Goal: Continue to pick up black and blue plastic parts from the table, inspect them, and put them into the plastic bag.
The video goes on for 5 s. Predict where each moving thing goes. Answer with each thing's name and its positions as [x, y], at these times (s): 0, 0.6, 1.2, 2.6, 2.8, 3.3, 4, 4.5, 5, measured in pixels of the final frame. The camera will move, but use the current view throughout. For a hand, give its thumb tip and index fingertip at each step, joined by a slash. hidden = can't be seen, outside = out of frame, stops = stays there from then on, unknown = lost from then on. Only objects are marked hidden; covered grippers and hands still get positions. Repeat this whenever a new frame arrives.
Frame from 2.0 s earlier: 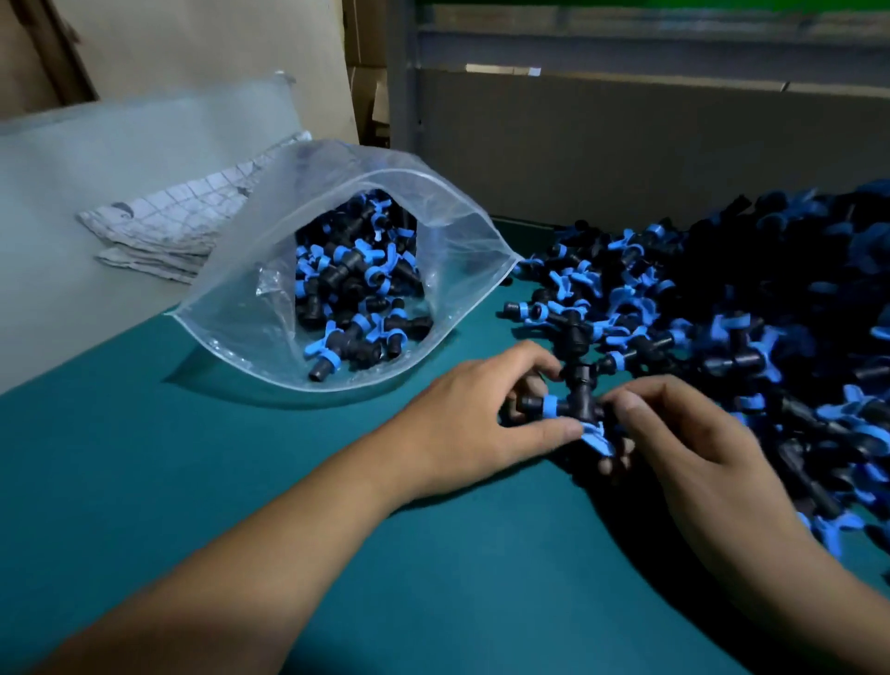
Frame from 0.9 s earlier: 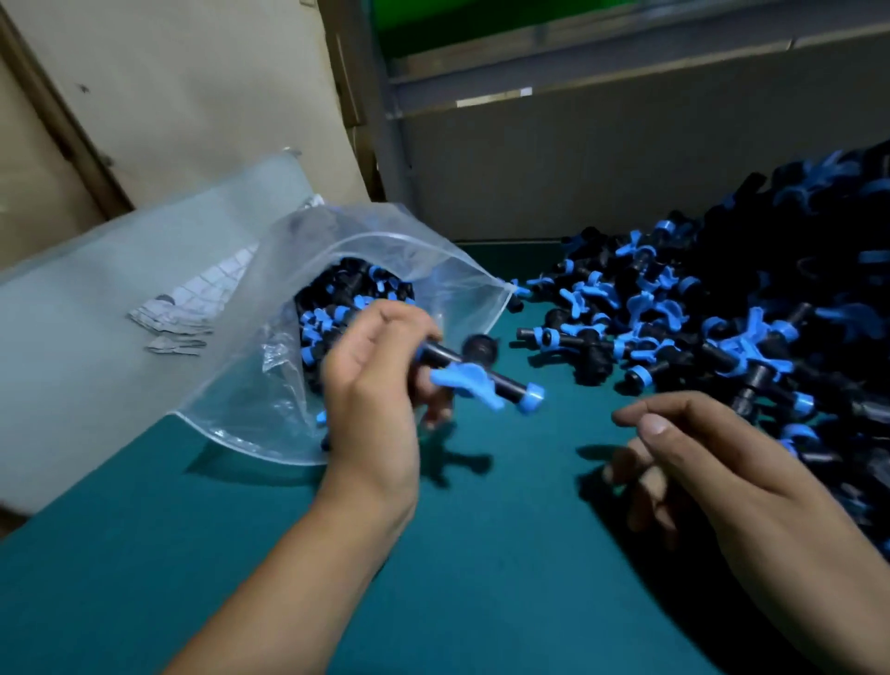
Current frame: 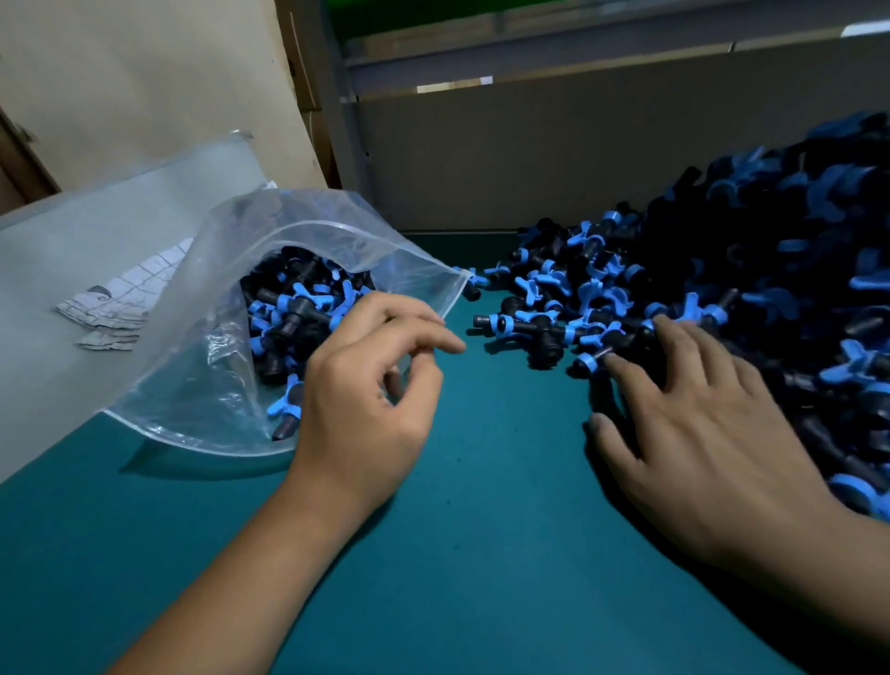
black and blue plastic tee valve: [642, 348] [560, 431] [550, 390] [310, 328] [316, 320] hidden hidden hidden hidden
black and blue plastic tee valve: hidden hidden hidden hidden hidden hidden [575, 407] [553, 388] [546, 389]
left hand: [421, 349]/[456, 348] [530, 407]/[539, 358] [496, 384]/[502, 381] [261, 318]/[272, 335] [267, 311]/[275, 330] [340, 335]/[368, 321] [543, 430]/[543, 406] [522, 374]/[500, 402] [496, 405]/[493, 380]
right hand: [598, 411]/[621, 363] [552, 468]/[562, 402] [586, 381]/[591, 416] [588, 399]/[591, 380] [568, 433]/[564, 409] [572, 421]/[594, 387] [559, 430]/[591, 372] [588, 380]/[589, 406] [575, 406]/[586, 394]

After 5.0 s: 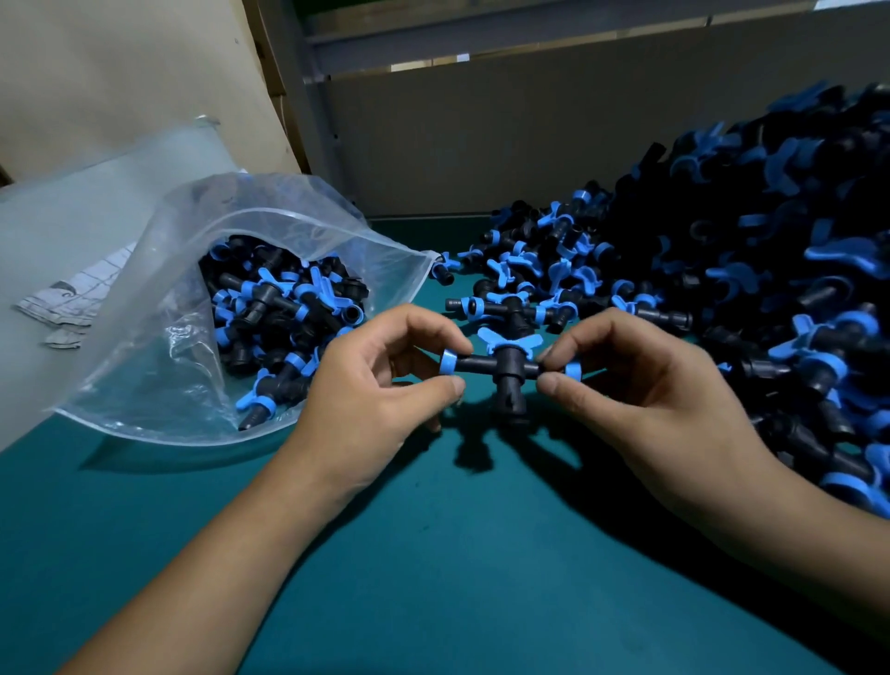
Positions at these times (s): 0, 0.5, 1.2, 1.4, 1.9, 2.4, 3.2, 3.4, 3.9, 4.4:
black and blue plastic tee valve: [510, 367] [279, 313] hidden hidden hidden hidden hidden hidden hidden hidden
black and blue plastic tee valve: [520, 322] [520, 322] [520, 322] [513, 325] [519, 398] [499, 367] [378, 349] [289, 308] [283, 288] hidden
left hand: [462, 386]/[458, 360] [245, 302]/[229, 307] [390, 326]/[399, 328] [459, 370]/[469, 368] [492, 402]/[496, 402] [471, 352]/[462, 366] [355, 295]/[354, 325] [241, 272]/[250, 300] [250, 310]/[256, 292] [276, 314]/[314, 282]
right hand: [540, 383]/[549, 371] [557, 370]/[560, 366] [515, 404]/[537, 328] [496, 347]/[532, 313] [495, 410]/[529, 393] [525, 372]/[536, 374] [535, 347]/[533, 365] [539, 369]/[533, 368] [550, 363]/[542, 358] [562, 377]/[613, 381]

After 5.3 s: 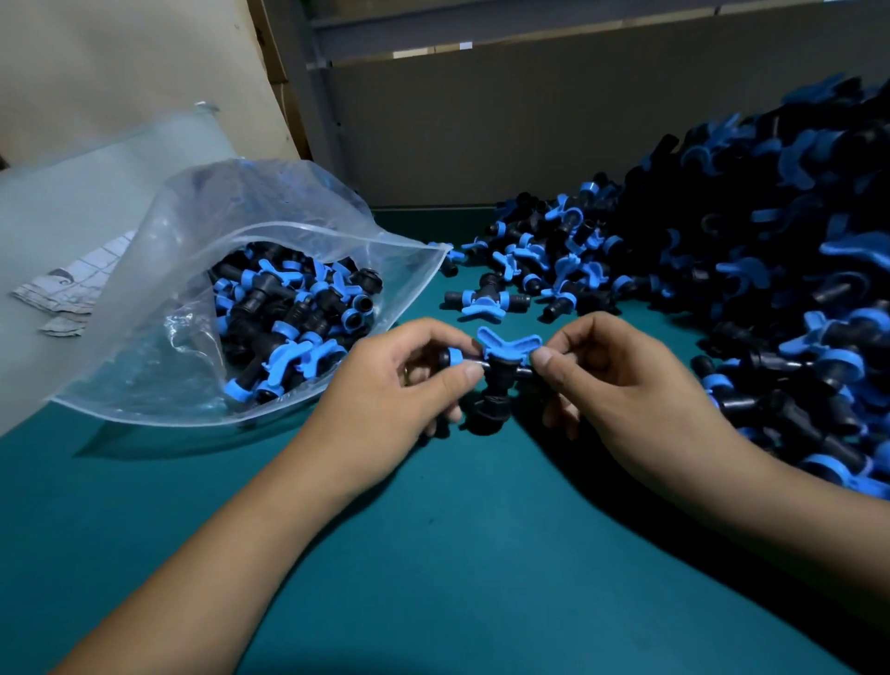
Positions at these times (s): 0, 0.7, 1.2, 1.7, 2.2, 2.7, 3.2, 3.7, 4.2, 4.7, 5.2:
black and blue plastic tee valve: [501, 367] [497, 340] [307, 292] [325, 299] stops
black and blue plastic tee valve: hidden hidden hidden hidden hidden [513, 359] [501, 394] [482, 377] [509, 361] [418, 343] [253, 301]
left hand: [473, 369]/[478, 361] [457, 347]/[460, 336] [248, 273]/[248, 292] [281, 303]/[278, 262] [503, 429]/[496, 426] [449, 348]/[441, 368] [453, 390]/[471, 368] [488, 397]/[465, 373] [465, 388]/[453, 366] [375, 290]/[373, 319] [190, 282]/[196, 282]
right hand: [534, 351]/[550, 368] [543, 347]/[555, 339] [540, 344]/[530, 359] [540, 360]/[534, 358] [537, 360]/[579, 307] [491, 435]/[511, 424] [511, 432]/[512, 400] [504, 412]/[520, 386] [546, 379]/[562, 366] [524, 357]/[550, 411] [517, 382]/[528, 409]

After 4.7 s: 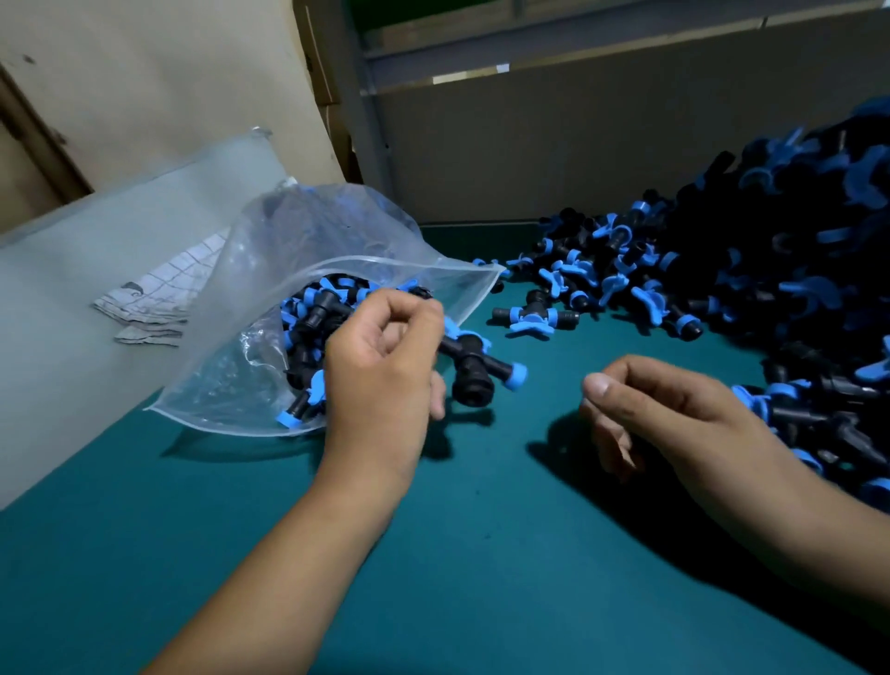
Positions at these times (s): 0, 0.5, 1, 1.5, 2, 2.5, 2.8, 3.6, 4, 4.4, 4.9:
black and blue plastic tee valve: [470, 359] [314, 317] [246, 353] [272, 358] stops
black and blue plastic tee valve: [534, 317] [534, 317] [534, 317] [536, 318] [544, 455] [568, 438] [581, 428] [579, 418] [571, 387] [525, 383] [339, 304]
left hand: [436, 311]/[435, 338] [268, 303]/[274, 302] [355, 318]/[368, 325] [511, 400]/[534, 406] [498, 354]/[505, 376] [528, 404]/[538, 413] [554, 424]/[558, 414] [533, 439]/[536, 409] [522, 408]/[524, 383] [473, 354]/[483, 354] [285, 300]/[284, 299]
right hand: [585, 378]/[609, 433] [575, 402]/[586, 429] [603, 388]/[599, 396] [521, 346]/[538, 280] [582, 385]/[593, 423] [491, 583]/[475, 508] [628, 455]/[579, 378] [625, 357]/[627, 401] [606, 394]/[612, 380] [594, 376]/[599, 398] [581, 408]/[574, 425]

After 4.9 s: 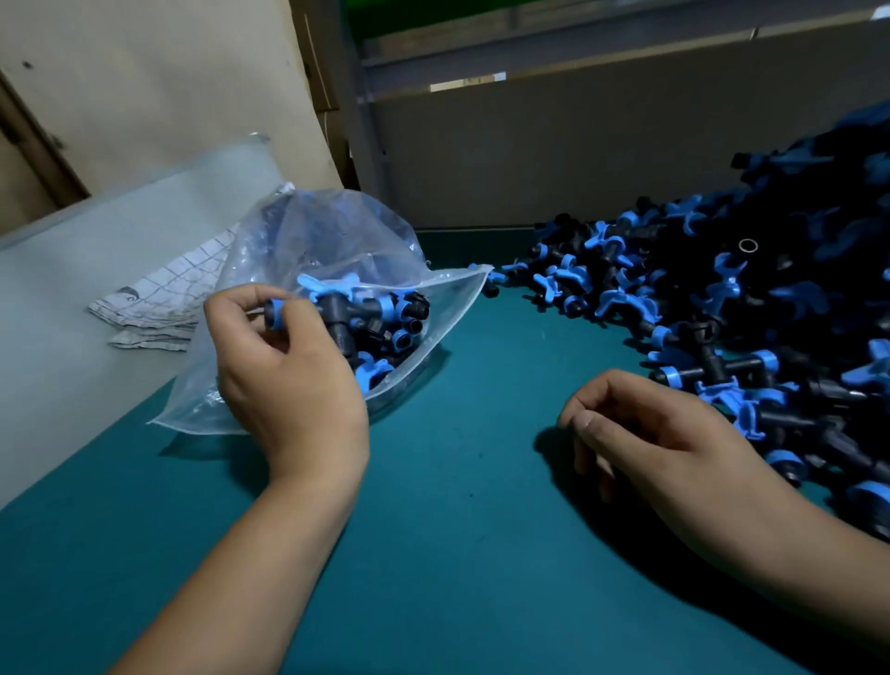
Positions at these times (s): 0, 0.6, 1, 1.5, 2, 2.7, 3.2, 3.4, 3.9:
black and blue plastic tee valve: [334, 308] [342, 303] [364, 312] [364, 312] [364, 312] [364, 312] [364, 312] [364, 312] hidden
black and blue plastic tee valve: [713, 367] [713, 367] [713, 353] [582, 434] [586, 426] [560, 405] [534, 390] [553, 392] [468, 366]
left hand: [280, 304]/[279, 303] [323, 313]/[316, 285] [347, 338]/[331, 299] [483, 379]/[509, 376] [572, 439]/[572, 383] [525, 391]/[534, 368] [503, 364]/[498, 362] [499, 404]/[509, 366] [430, 323]/[436, 347]
right hand: [574, 411]/[567, 428] [596, 402]/[585, 403] [602, 435]/[610, 407] [556, 456]/[549, 428] [589, 382]/[568, 404] [598, 398]/[600, 383] [572, 394]/[566, 398] [578, 421]/[592, 396] [588, 387]/[595, 378]

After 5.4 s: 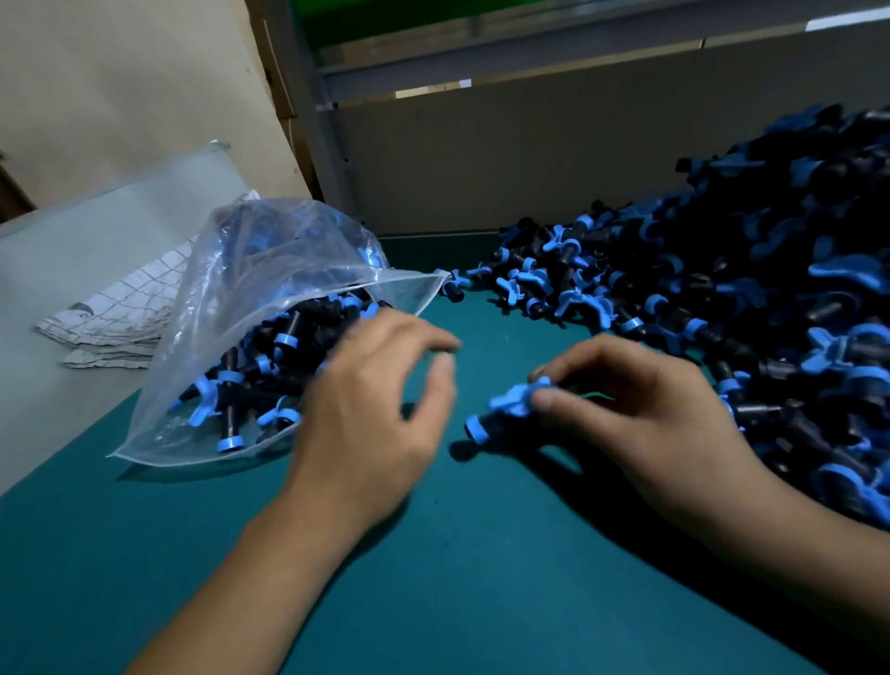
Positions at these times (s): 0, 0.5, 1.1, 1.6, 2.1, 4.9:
black and blue plastic tee valve: [517, 411] [537, 395] [507, 391] [519, 384] [401, 344] hidden
left hand: [442, 355]/[451, 345] [443, 354]/[451, 378] [466, 365]/[461, 395] [479, 402]/[476, 376] [355, 320]/[346, 360] [392, 390]/[415, 388]
right hand: [535, 402]/[547, 392] [569, 363]/[569, 371] [542, 394]/[547, 364] [549, 409]/[558, 385] [538, 378]/[546, 394] [886, 125]/[888, 167]

